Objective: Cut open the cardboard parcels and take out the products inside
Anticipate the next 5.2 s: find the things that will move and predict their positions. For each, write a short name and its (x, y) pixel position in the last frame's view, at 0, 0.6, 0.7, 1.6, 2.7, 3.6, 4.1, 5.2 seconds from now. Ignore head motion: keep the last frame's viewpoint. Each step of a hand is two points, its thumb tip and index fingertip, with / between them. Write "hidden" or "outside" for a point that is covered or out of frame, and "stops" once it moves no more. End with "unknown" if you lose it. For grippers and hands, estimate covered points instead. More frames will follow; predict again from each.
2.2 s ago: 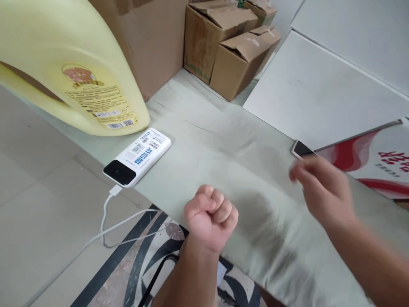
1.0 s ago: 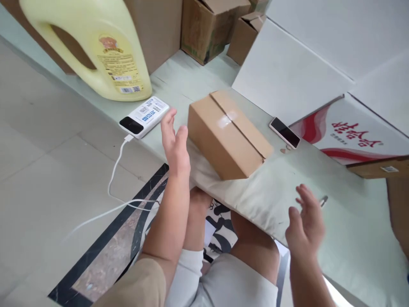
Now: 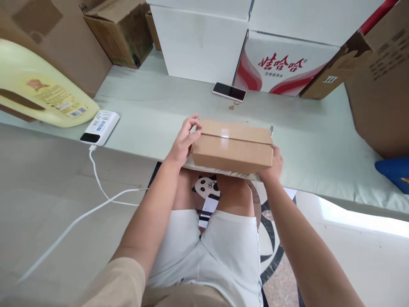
brown cardboard parcel: (233, 147) (237, 147) (237, 147) (236, 149) (230, 149) (232, 151) (234, 150) (236, 154)
white utility knife: (272, 131) hidden hidden hidden (262, 164) (273, 166) (282, 161) hidden
left hand: (201, 136)/(199, 129) (207, 140)/(206, 126) (207, 140)/(206, 127) (204, 146)/(204, 129) (203, 146)/(203, 132) (203, 147)/(204, 131) (203, 145)/(196, 130) (198, 166)/(192, 165)
right hand: (257, 156)/(259, 150) (256, 156)/(259, 149) (256, 156)/(260, 148) (264, 154)/(263, 153) (238, 155)/(235, 156) (250, 151)/(246, 155) (284, 164)/(283, 154) (268, 172)/(276, 181)

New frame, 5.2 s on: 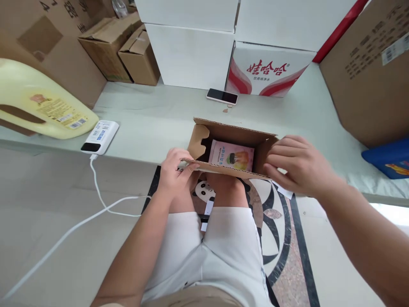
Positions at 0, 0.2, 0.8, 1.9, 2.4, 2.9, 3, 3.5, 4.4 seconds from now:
brown cardboard parcel: (233, 151) (231, 151) (222, 149) (225, 148) (215, 124) (171, 100) stops
pink glass cup box: (231, 157) (231, 157) hidden hidden (308, 106) (244, 139) (242, 136) (240, 142) (270, 84)
left hand: (199, 164)/(193, 164) (199, 165)/(194, 165) (202, 159)/(195, 159) (206, 156)/(197, 155) (197, 137)/(187, 139) (160, 113)/(150, 104) (162, 118)/(147, 104) (215, 159)/(208, 148) unknown
right hand: (263, 163)/(271, 172) (265, 160)/(272, 167) (223, 153)/(217, 159) (242, 151)/(220, 154) (332, 138)/(369, 23) (242, 144)/(245, 118) (240, 142)/(241, 120) (242, 149)/(250, 130) (260, 128)/(265, 92)

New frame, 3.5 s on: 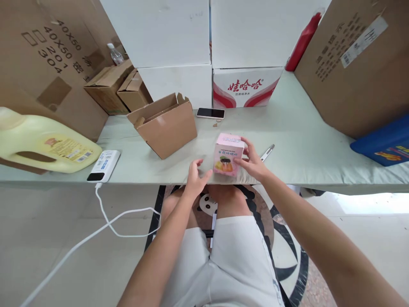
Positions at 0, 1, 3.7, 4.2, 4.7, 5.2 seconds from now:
brown cardboard parcel: (166, 126) (166, 126) (164, 134) (299, 115) (299, 96) (293, 91)
pink glass cup box: (228, 154) (225, 117) (266, 91) (266, 91) hidden hidden
right hand: (233, 159)/(238, 141) (232, 145)/(237, 113) (191, 126)/(193, 120) (319, 128)/(324, 125) (314, 91)/(308, 94) unknown

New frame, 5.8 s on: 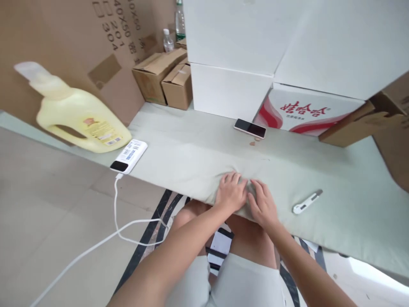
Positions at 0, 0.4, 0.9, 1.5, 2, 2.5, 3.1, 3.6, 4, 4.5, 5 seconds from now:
brown cardboard parcel: (178, 84) (178, 84) (178, 84) (180, 114) (235, 172) (257, 174) (257, 175) (261, 177) stops
white utility knife: (307, 202) (307, 202) (307, 202) (307, 202) (307, 202) (307, 202) (307, 202) (324, 211) (339, 198) (324, 185) (314, 183)
left hand: (244, 190)/(247, 184) (193, 112)/(188, 105) (184, 95)/(170, 86) (190, 128)/(172, 119) (216, 190)/(209, 166) (247, 163)/(254, 152) (248, 166)/(259, 160) (248, 166)/(259, 163) stops
right hand: (249, 193)/(248, 181) (242, 196)/(244, 187) (242, 195)/(244, 186) (245, 194)/(246, 186) (272, 191)/(270, 179) (283, 195)/(277, 183) (296, 197)/(286, 190) (322, 212)/(317, 204) (314, 178)/(295, 172) (273, 169)/(279, 179) (277, 166)/(270, 178)

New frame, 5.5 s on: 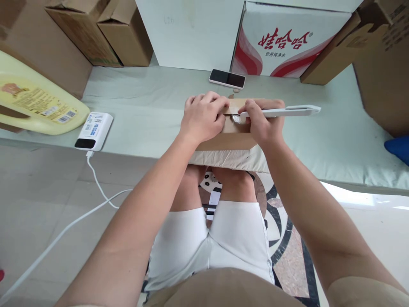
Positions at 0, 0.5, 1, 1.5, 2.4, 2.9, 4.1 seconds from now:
white utility knife: (279, 112) (284, 109) (277, 109) (281, 109) (306, 148) hidden (287, 149)
left hand: (219, 114)/(233, 108) (219, 113)/(232, 109) (218, 114)/(232, 109) (219, 112)/(229, 110) (218, 111)/(230, 108) (217, 108)/(229, 109) (216, 104)/(226, 108)
right hand: (246, 97)/(238, 118) (250, 92)/(241, 118) (243, 97)/(237, 118) (250, 93)/(242, 117) (292, 130)/(288, 132) (283, 131)/(275, 122) (231, 125)/(230, 105)

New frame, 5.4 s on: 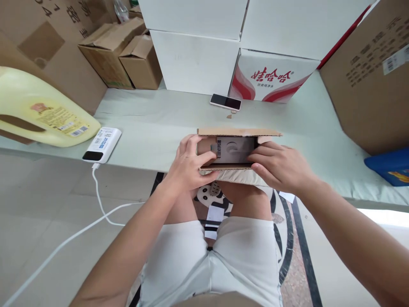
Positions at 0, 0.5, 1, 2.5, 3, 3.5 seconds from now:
brown cardboard parcel: (235, 151) (242, 151) (236, 149) (202, 146) (205, 120) (212, 119)
white and teal product box: (235, 150) (235, 150) (228, 151) (263, 146) (271, 163) (252, 186)
left hand: (216, 171)/(216, 158) (219, 174)/(215, 164) (214, 167)/(204, 165) (193, 154)/(192, 154) (177, 120)/(171, 116) (239, 191)/(239, 170)
right hand: (249, 163)/(249, 164) (274, 155)/(272, 162) (239, 154)/(247, 140) (293, 148)/(289, 112) (287, 178)/(265, 169) (268, 190)/(243, 192)

